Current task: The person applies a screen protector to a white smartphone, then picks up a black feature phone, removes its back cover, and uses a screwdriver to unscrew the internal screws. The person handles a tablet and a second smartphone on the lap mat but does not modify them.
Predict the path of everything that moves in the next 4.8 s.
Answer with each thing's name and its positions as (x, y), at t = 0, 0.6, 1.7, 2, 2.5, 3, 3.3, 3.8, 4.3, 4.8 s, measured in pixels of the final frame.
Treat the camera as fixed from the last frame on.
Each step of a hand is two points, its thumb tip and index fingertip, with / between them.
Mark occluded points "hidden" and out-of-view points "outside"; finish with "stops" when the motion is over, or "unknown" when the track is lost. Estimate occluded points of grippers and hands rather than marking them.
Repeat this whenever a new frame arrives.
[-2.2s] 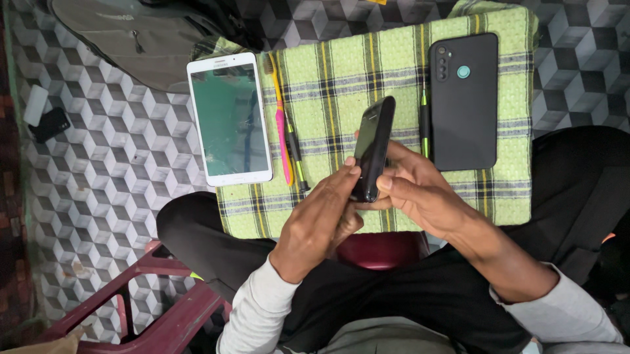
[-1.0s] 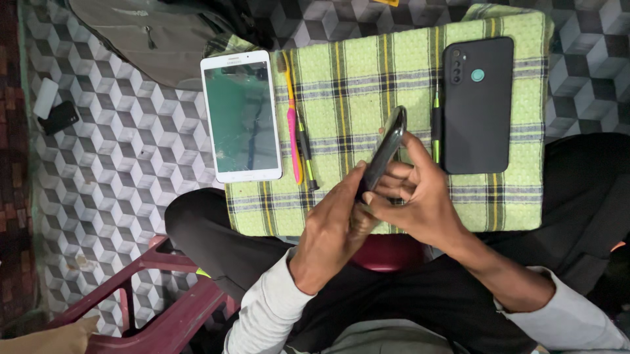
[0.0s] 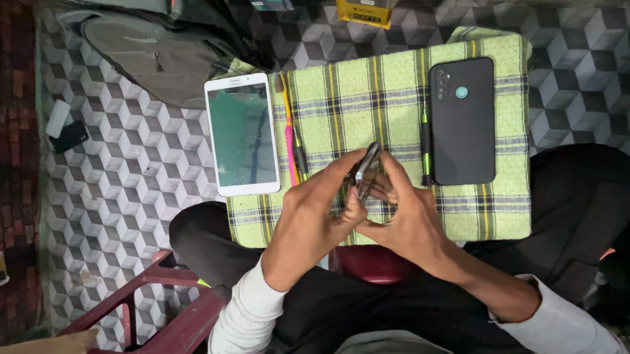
black feature phone: (365, 171) (360, 171) (358, 175) (356, 173) (356, 176) (373, 176) (378, 177) (376, 186) (370, 190) (380, 176)
black phone back cover: (367, 176) (362, 177) (358, 183) (355, 181) (353, 184) (336, 176) (332, 180) (232, 178) (234, 167) (231, 162)
left hand: (363, 197)/(362, 148) (356, 192)/(357, 147) (349, 189)/(351, 153) (346, 186)/(348, 149) (341, 187)/(343, 151) (324, 170)/(327, 138) (325, 162)/(323, 137) (207, 151)/(211, 140) (216, 146)/(197, 127) (225, 157)/(230, 154)
right hand: (349, 220)/(377, 148) (352, 222)/(376, 150) (353, 220)/(375, 149) (354, 220)/(376, 149) (355, 223)/(374, 152) (374, 217)/(357, 171) (368, 201)/(359, 175) (364, 197)/(352, 178) (359, 192)/(348, 167) (382, 179)/(369, 166)

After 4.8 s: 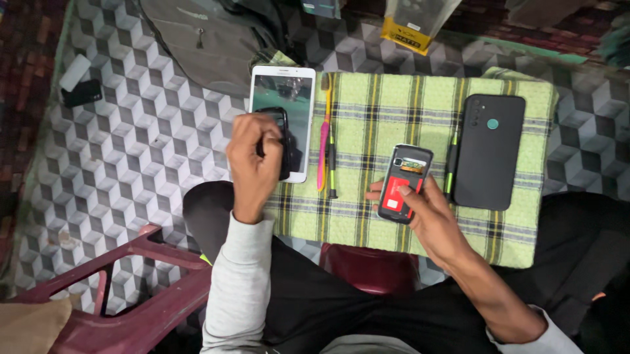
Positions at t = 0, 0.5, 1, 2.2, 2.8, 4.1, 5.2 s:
black feature phone: (405, 184) (404, 187) (403, 179) (390, 170) (391, 171) (389, 172) (395, 168)
black and green screwdriver: (332, 157) (332, 157) (332, 157) hidden (328, 142) (342, 162) (352, 171)
left hand: (270, 136)/(275, 134) (294, 143)/(299, 135) (337, 152)/(325, 140) (335, 155)/(329, 147) (327, 149)/(325, 122) (370, 178)/(352, 147) (375, 180)/(363, 159)
right hand: (407, 187)/(394, 174) (405, 188)/(393, 176) (408, 184)/(397, 172) (393, 194)/(412, 152) (399, 192)/(407, 152) (400, 192)/(397, 158) (396, 192)/(408, 156)

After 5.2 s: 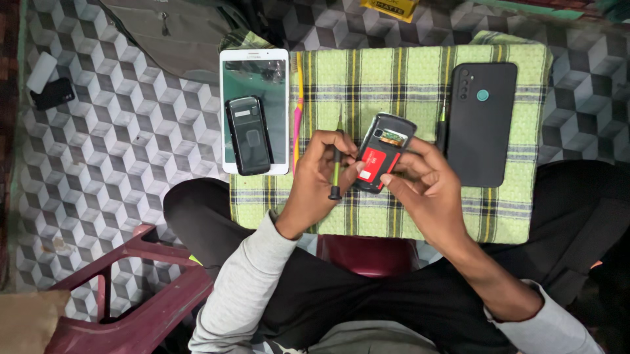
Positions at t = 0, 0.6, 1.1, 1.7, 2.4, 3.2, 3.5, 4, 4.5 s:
black feature phone: (382, 153) (374, 147) (374, 147) (376, 147) (376, 148) (368, 144) stops
black and green screwdriver: (338, 159) (340, 159) (345, 159) (345, 160) (350, 167) (287, 206) (294, 204) (293, 186) (295, 167)
left hand: (362, 168)/(347, 147) (360, 161)/(349, 145) (359, 163)/(350, 146) (353, 162)/(350, 145) (347, 195)/(359, 159) (297, 193)/(305, 180) (313, 198)/(316, 188) (306, 188)/(255, 158) (307, 173)/(265, 144)
right hand: (385, 179)/(396, 139) (383, 179)/(395, 136) (375, 171)/(390, 132) (369, 164)/(382, 127) (373, 192)/(388, 122) (360, 187)/(386, 124) stops

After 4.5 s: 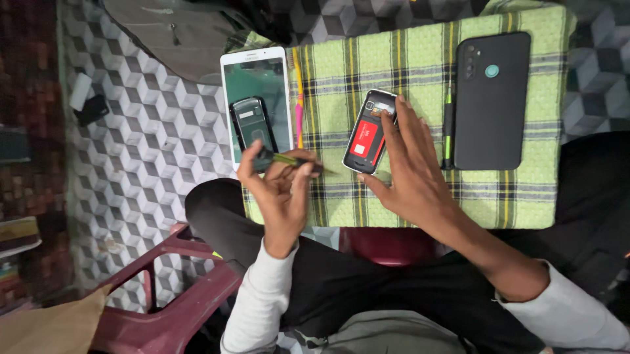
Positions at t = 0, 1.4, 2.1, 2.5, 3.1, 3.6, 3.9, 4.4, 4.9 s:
black and green screwdriver: (293, 161) (312, 164) (316, 159) (324, 161) (324, 161) (319, 152) (320, 156) (319, 157) (325, 157)
left hand: (306, 167)/(261, 141) (323, 167)/(286, 159) (326, 169)/(300, 153) (331, 171)/(309, 157) (338, 167)/(309, 149) (332, 160)/(299, 140) (331, 163)/(299, 147) (334, 160)/(300, 145) (336, 165)/(313, 148)

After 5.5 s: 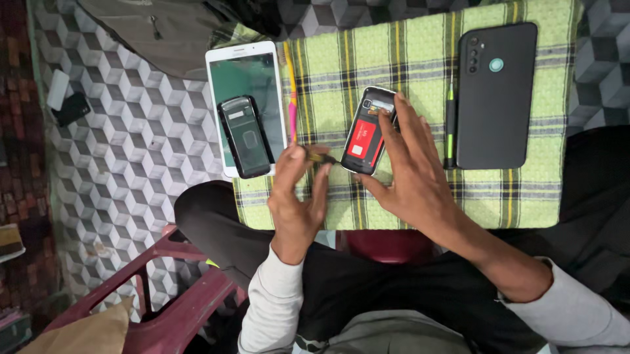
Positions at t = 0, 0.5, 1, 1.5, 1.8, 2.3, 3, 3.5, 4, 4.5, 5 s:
black and green screwdriver: (316, 157) (319, 159) (313, 159) (312, 159) (307, 161) (310, 160) (314, 155) (309, 161) (307, 161) (298, 160) (220, 159)
left hand: (329, 160)/(297, 142) (329, 163)/(304, 150) (332, 159)/(292, 146) (328, 162)/(286, 148) (327, 160)/(288, 145) (329, 163)/(288, 150) (326, 165)/(291, 146) (328, 160)/(286, 152) (325, 161)/(280, 153) (315, 161)/(264, 156) (238, 155)/(168, 161)

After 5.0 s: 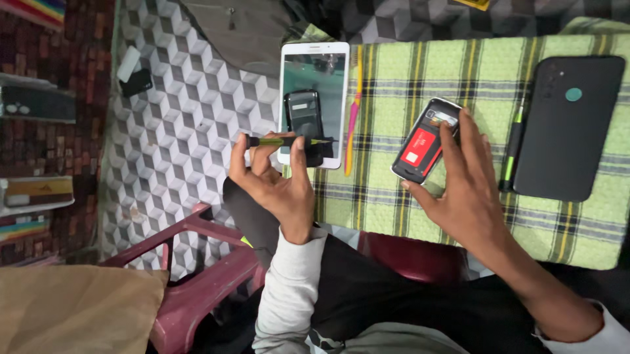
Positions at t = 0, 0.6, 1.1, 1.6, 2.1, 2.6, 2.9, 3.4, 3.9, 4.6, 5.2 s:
black and green screwdriver: (285, 142) (266, 141) (272, 136) (277, 134) (276, 139) (285, 144) (270, 142) (263, 148) (337, 159) (334, 167) (367, 173)
left hand: (301, 141)/(241, 134) (282, 139)/(223, 137) (285, 134)/(236, 128) (298, 135)/(239, 118) (293, 135)/(261, 116) (301, 135)/(300, 129) (290, 133)/(288, 129) (276, 140)/(282, 133) (355, 170)/(300, 135) (342, 175)/(298, 144) (376, 181)/(345, 166)
right hand: (406, 186)/(446, 126) (406, 187)/(449, 126) (408, 188)/(449, 127) (407, 188)/(448, 128) (408, 189)/(449, 129) (407, 188)/(449, 126) (408, 188)/(450, 126) (406, 188)/(448, 126) (398, 182)/(460, 121) (407, 192)/(463, 128) (414, 184)/(464, 129)

